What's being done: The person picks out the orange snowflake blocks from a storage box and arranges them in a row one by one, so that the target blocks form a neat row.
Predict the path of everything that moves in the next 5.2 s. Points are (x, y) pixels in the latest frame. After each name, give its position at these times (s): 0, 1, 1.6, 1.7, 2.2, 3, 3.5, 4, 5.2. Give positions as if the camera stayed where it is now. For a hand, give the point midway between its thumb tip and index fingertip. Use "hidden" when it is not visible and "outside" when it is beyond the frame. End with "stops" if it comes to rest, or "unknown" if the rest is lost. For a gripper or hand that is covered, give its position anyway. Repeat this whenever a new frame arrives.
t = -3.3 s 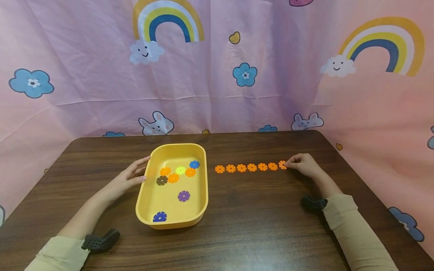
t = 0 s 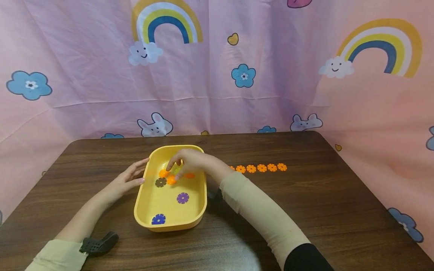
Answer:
orange snowflake block: (172, 180) (172, 180) (174, 180) (174, 181) (172, 179) (178, 164) (198, 159) (234, 155) (288, 162)
right hand: (165, 175) (166, 178) (167, 177) (167, 176) (166, 175) (175, 160) (195, 155) (232, 152) (285, 160)

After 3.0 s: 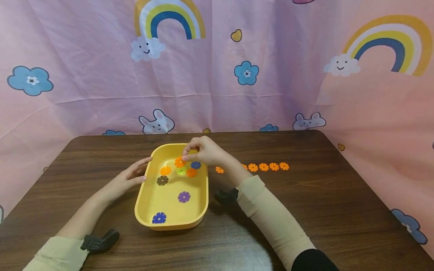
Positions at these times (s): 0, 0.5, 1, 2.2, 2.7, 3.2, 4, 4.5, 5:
orange snowflake block: (180, 162) (200, 157) (237, 154) (291, 161) (294, 163) stops
right hand: (177, 158) (197, 153) (234, 151) (287, 159) (290, 163) (290, 164) (289, 162) (270, 154) (238, 155)

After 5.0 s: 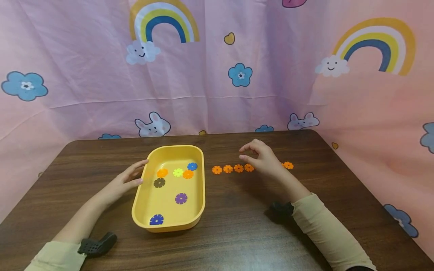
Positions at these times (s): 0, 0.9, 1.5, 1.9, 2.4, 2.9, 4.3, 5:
orange snowflake block: (162, 173) (162, 173) (162, 173) (162, 173) (162, 173) (163, 174) (163, 173) (166, 162)
right hand: (233, 155) (178, 166) (163, 168) (160, 171) (158, 171) (158, 172) (160, 171) (163, 161)

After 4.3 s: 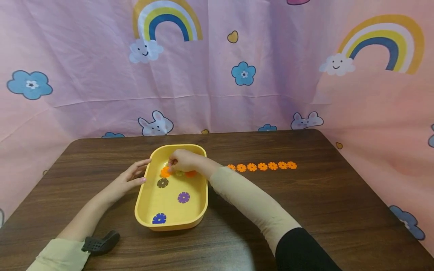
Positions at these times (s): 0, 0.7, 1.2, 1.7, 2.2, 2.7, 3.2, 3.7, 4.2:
orange snowflake block: (165, 172) (168, 161) (174, 152) (196, 150) (235, 155) (263, 162) (284, 159) (298, 158) (302, 160)
right hand: (163, 170) (166, 160) (174, 152) (194, 151) (233, 157) (260, 164) (281, 160) (295, 160) (298, 161)

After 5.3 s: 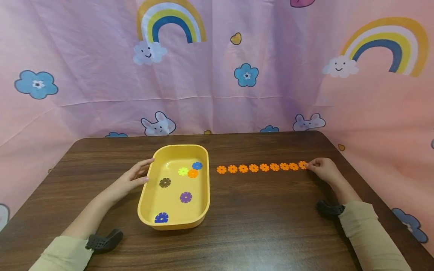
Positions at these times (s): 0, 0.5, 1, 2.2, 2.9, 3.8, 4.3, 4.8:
right hand: (300, 166) (300, 165) (300, 157) (228, 153) (193, 166) (186, 169) stops

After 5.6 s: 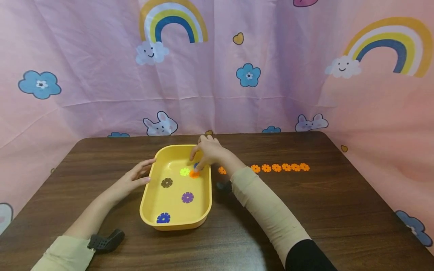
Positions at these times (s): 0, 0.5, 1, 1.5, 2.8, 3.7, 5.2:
orange snowflake block: (195, 173) (195, 173) (195, 173) (194, 173) (188, 172) (188, 166) (254, 153)
right hand: (185, 166) (184, 165) (185, 169) (189, 172) (183, 172) (185, 164) (251, 152)

